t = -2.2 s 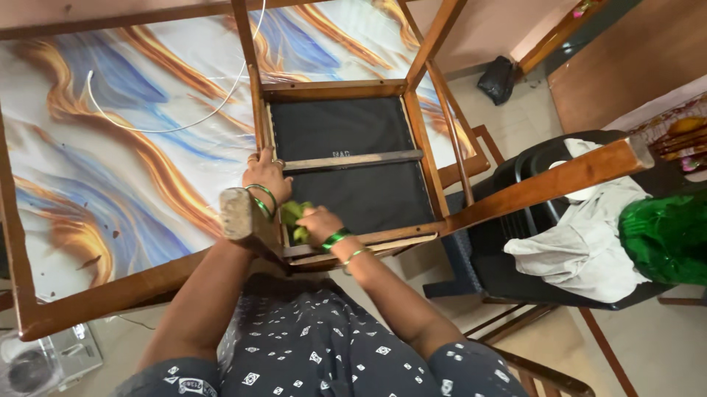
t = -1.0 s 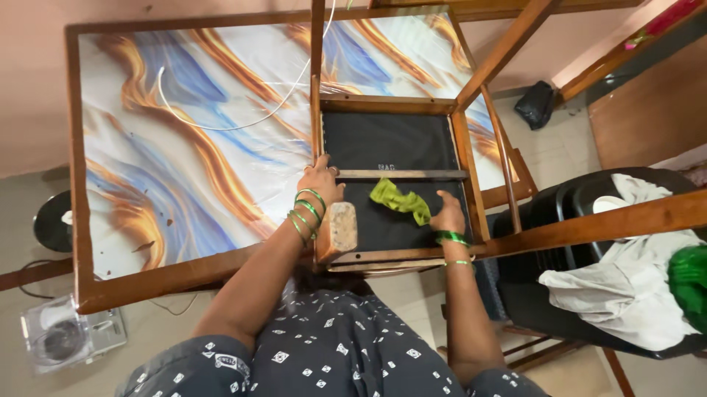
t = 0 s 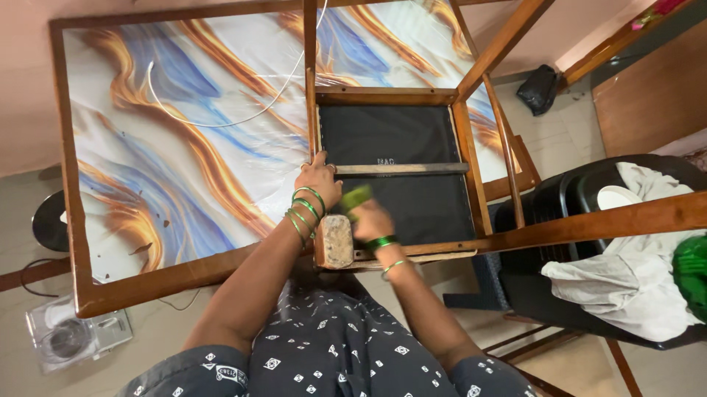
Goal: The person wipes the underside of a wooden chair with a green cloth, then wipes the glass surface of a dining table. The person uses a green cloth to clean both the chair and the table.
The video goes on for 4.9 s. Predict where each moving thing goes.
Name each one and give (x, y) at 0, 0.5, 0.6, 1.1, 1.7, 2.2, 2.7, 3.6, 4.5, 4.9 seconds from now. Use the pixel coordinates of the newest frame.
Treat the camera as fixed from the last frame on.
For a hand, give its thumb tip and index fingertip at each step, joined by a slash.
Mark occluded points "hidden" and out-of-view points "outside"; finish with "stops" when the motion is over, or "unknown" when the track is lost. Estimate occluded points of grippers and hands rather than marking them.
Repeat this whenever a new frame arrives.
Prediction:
green cloth: (355, 200) (417, 181) (393, 179) (357, 232) (378, 196) (380, 195) (378, 196) (405, 197) (402, 186) (418, 183)
right hand: (358, 222)/(358, 214) (414, 189)/(430, 188) (390, 188)/(391, 178) (359, 235)/(348, 230) (377, 209)/(378, 198) (399, 185)/(404, 185) (378, 202)/(375, 189) (400, 209)/(415, 189) (407, 202)/(409, 192) (400, 192)/(418, 180)

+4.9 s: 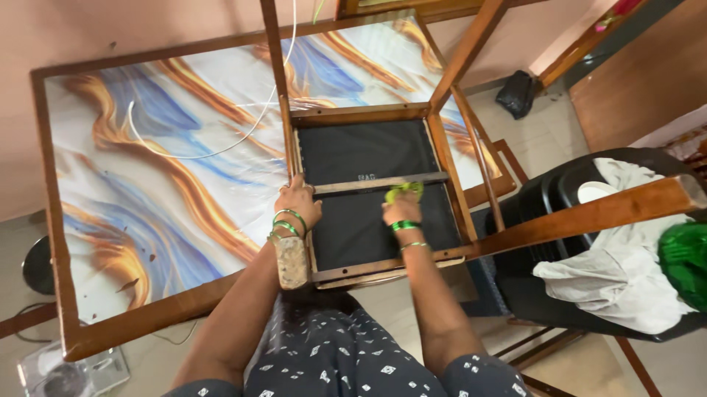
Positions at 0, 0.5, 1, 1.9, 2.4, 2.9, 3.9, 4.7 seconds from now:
green cloth: (403, 193) (328, 237) (399, 193) (358, 241) (411, 208) (427, 205) (359, 196) (439, 211)
right hand: (385, 204)/(402, 191) (344, 250)/(339, 248) (378, 218)/(393, 203) (364, 244)/(370, 245) (394, 217)/(404, 211) (420, 197)/(433, 194) (349, 208)/(350, 199) (426, 215)/(437, 211)

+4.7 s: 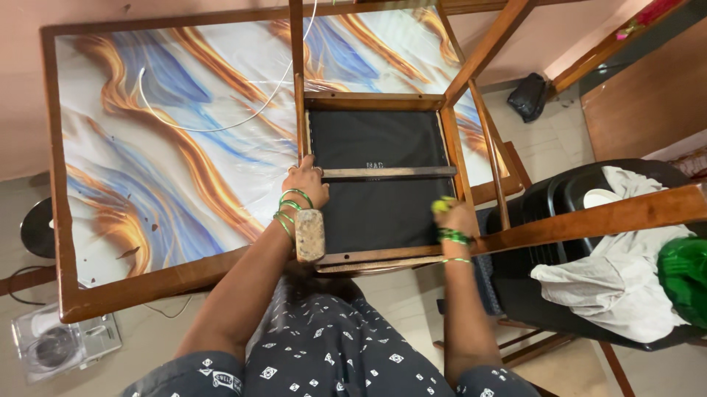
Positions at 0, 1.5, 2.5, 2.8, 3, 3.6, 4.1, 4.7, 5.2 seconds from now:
green cloth: (443, 206) hidden (427, 169) (338, 166) (333, 168) (382, 168) (375, 168) (350, 150) (431, 124)
left hand: (326, 186)/(319, 175) (328, 187)/(323, 174) (324, 194)/(309, 152) (322, 189)/(311, 150) (326, 190)/(311, 149) (323, 156)/(302, 107) (317, 146)/(297, 103) stops
right hand: (430, 209)/(441, 206) (421, 230)/(424, 229) (404, 191)/(406, 169) (330, 199)/(325, 170) (329, 196)/(321, 171) (382, 186)/(376, 172) (379, 185)/(373, 170) (337, 167)/(344, 150) (419, 127)/(437, 111)

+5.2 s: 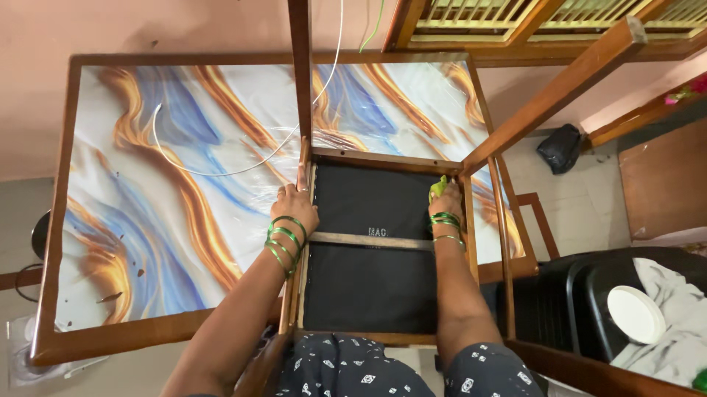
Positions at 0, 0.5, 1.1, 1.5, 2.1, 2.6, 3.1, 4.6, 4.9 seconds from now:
green cloth: (440, 189) (334, 175) (441, 197) (341, 225) (384, 275) (240, 346) (229, 342) outside outside
wooden chair with beige seat: (379, 241) (384, 240) (379, 246) (375, 250) (378, 251) (348, 270) (356, 261) outside outside
left hand: (314, 209)/(295, 164) (310, 204)/(294, 163) (312, 212)/(296, 167) (307, 214)/(290, 169) (316, 208)/(295, 189) (300, 225)/(292, 221) (267, 303)/(271, 292) outside outside
right hand: (427, 190)/(449, 176) (323, 193)/(330, 173) (425, 205)/(441, 184) (338, 237)/(333, 233) (383, 270)/(386, 255) outside/(260, 337) (233, 351)/(247, 329) outside outside

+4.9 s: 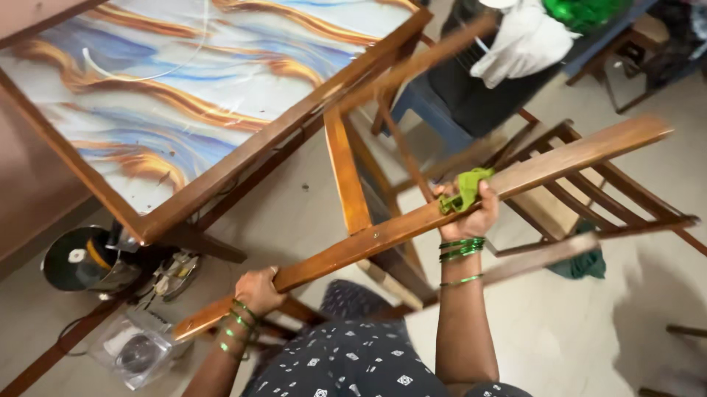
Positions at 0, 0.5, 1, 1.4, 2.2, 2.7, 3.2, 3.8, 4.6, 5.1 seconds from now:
green cloth: (465, 191) (457, 264) (376, 252) (398, 255) (487, 249) (524, 264) (527, 277) (593, 279) (359, 160) (322, 80)
wooden chair with beige seat: (378, 210) (369, 262) (344, 247) (356, 247) (394, 238) (433, 250) (444, 244) (442, 240) (464, 229) (464, 229)
left hand: (282, 289)/(280, 271) (322, 295)/(323, 286) (366, 267)/(360, 260) (395, 263)/(386, 249) (368, 300)/(355, 276) (436, 250)/(436, 247) (437, 239)/(435, 241) (444, 265)/(446, 247) (360, 167)/(367, 166) (282, 148)/(279, 148)
right hand: (485, 188)/(473, 183) (473, 257)/(462, 252) (389, 257)/(385, 240) (392, 269)/(394, 250) (474, 259)/(492, 242) (529, 281)/(545, 277) (512, 289)/(527, 291) (580, 277)/(586, 275) (356, 190)/(358, 157) (328, 96)/(327, 73)

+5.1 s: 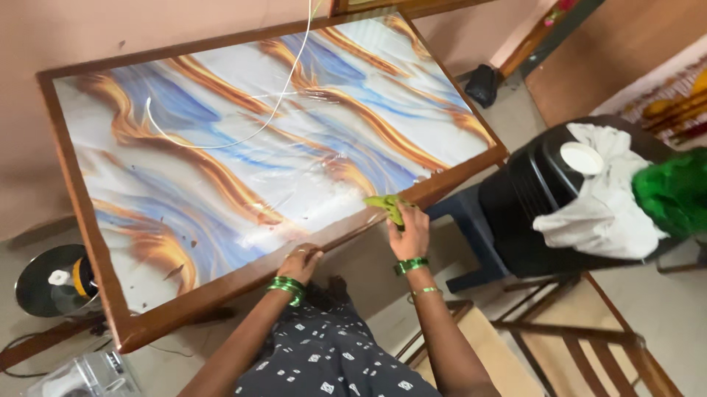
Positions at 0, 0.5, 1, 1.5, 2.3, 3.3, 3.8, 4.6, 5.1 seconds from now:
green cloth: (388, 207) (381, 179) (401, 137) (384, 118) (386, 117) (390, 116) (383, 136) (344, 150) (403, 142)
white cable: (256, 132) (256, 132) (256, 132) (256, 132) (278, 120) (264, 120) stops
left hand: (321, 255)/(318, 249) (314, 201)/(293, 182) (312, 179)/(291, 162) (323, 156)/(298, 138) (311, 93)/(306, 88) (303, 173)/(304, 169) (342, 165)/(326, 137) (307, 189)/(274, 168) (292, 171)/(266, 156)
right hand: (388, 224)/(395, 203) (383, 196)/(381, 185) (389, 152)/(393, 139) (365, 134)/(372, 122) (368, 131)/(376, 118) (373, 132)/(380, 118) (368, 155)/(377, 140) (337, 174)/(338, 156) (380, 158)/(391, 148)

